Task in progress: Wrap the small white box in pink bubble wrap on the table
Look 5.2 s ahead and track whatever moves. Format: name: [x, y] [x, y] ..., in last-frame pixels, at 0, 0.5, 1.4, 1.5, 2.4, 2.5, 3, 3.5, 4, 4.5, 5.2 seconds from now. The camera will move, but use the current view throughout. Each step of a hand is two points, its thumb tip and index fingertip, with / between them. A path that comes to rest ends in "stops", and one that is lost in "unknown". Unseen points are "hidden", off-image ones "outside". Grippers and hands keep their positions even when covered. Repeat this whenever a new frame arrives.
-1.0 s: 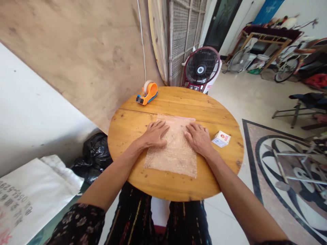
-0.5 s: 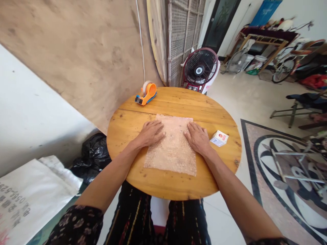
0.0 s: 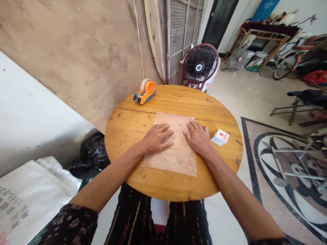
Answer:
left hand: [172, 144]/[174, 133] [171, 145]/[174, 133] [175, 146]/[179, 138] [172, 141]/[175, 132] [167, 138]/[165, 126] [167, 138]/[168, 130] [168, 157]/[175, 139] [166, 159]/[173, 137] stops
right hand: [186, 131]/[188, 124] [181, 134]/[178, 130] [178, 140]/[181, 127] [178, 140]/[181, 127] [178, 140]/[181, 126] [178, 140]/[181, 126] [181, 141]/[183, 126] [184, 141]/[185, 128] [184, 149]/[183, 135] [188, 159]/[186, 143] [218, 143]/[221, 132]

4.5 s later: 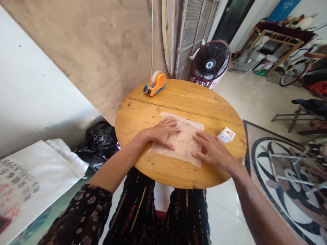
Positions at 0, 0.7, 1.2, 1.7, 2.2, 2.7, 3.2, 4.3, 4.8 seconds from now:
pink bubble wrap sheet: [179, 139] [180, 139] [178, 137] [176, 141] [177, 140] [176, 140] [176, 139] [177, 139] [177, 129]
small white box: [227, 135] [225, 137] [198, 161] [180, 141] [180, 132] stops
left hand: [173, 151]/[181, 132] [173, 151]/[181, 133] [173, 150]/[180, 133] [172, 149]/[182, 131] [174, 150]/[180, 122] [174, 151]/[180, 125] [173, 149]/[181, 124] [178, 135]/[182, 129] [179, 129]/[183, 127]
right hand: [194, 152]/[193, 137] [224, 140]/[227, 130] [200, 169]/[195, 149] [181, 146]/[178, 136] [179, 137]/[179, 126] [179, 138]/[178, 126] [179, 138]/[178, 125] [184, 169]/[176, 141] [186, 139]/[183, 139]

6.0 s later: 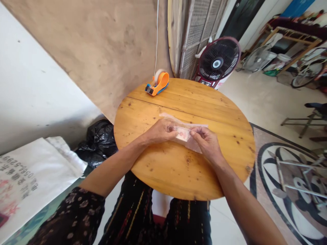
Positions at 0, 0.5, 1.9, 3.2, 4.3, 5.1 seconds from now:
left hand: [176, 133]/[180, 133] [177, 134]/[170, 134] [178, 134]/[181, 129] [171, 136]/[165, 135] [172, 132]/[167, 129] [177, 129]/[176, 131]
right hand: [191, 131]/[191, 134] [190, 134]/[191, 136] [183, 141]/[181, 137] [185, 142]/[182, 138] [185, 142]/[183, 138] [184, 141]/[179, 136]

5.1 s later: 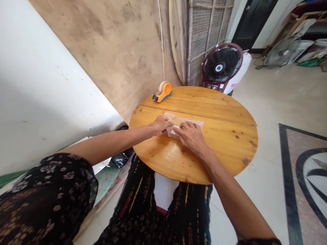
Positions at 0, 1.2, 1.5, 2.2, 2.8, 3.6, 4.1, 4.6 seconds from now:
pink bubble wrap sheet: [178, 125] [181, 125] [180, 124] [180, 123] [182, 127] stops
left hand: [173, 125]/[171, 125] [176, 128]/[177, 129] [172, 129]/[177, 132] [175, 130]/[177, 135] [177, 132]/[177, 135] [177, 134]/[179, 134] [177, 134]/[181, 136] [177, 134]/[180, 137]
right hand: [178, 134]/[175, 130] [178, 133]/[179, 123] [178, 133]/[178, 123] [178, 135]/[177, 121] [183, 135]/[183, 122] [190, 132]/[194, 127] [190, 124]/[192, 123] [187, 124]/[188, 123]

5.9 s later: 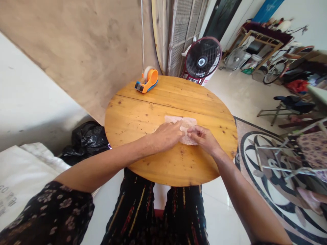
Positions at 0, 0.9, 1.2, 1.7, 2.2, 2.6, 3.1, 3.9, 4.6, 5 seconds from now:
pink bubble wrap sheet: [184, 129] [180, 123] [180, 122] [178, 124] [178, 120] [178, 122] [178, 124] [177, 125] [180, 121] [178, 120]
right hand: [188, 134]/[188, 133] [179, 124]/[180, 118] [178, 126]/[177, 117] [179, 127]/[179, 118] [180, 131]/[180, 120] [178, 135]/[178, 119] [178, 135]/[177, 124] [178, 135]/[172, 134] [178, 136]/[175, 137] [178, 135]/[175, 138]

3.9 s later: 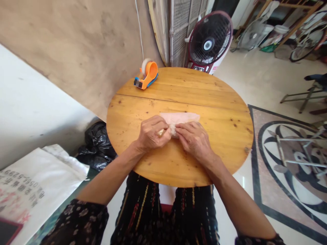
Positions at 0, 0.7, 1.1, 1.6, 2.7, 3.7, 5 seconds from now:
pink bubble wrap sheet: [177, 122] [181, 117] [179, 116] [178, 116] [178, 118] [177, 117] [176, 117]
left hand: [169, 129]/[169, 130] [174, 99]/[171, 103] [171, 105]/[171, 105] [170, 103]/[170, 101] [173, 116]/[175, 114] [177, 134]/[183, 122] [176, 130]/[174, 128]
right hand: [179, 133]/[173, 132] [180, 134]/[176, 135] [180, 133]/[177, 136] [179, 133]/[177, 136] [180, 133]/[175, 134] [186, 129]/[177, 128] [172, 99]/[171, 93]

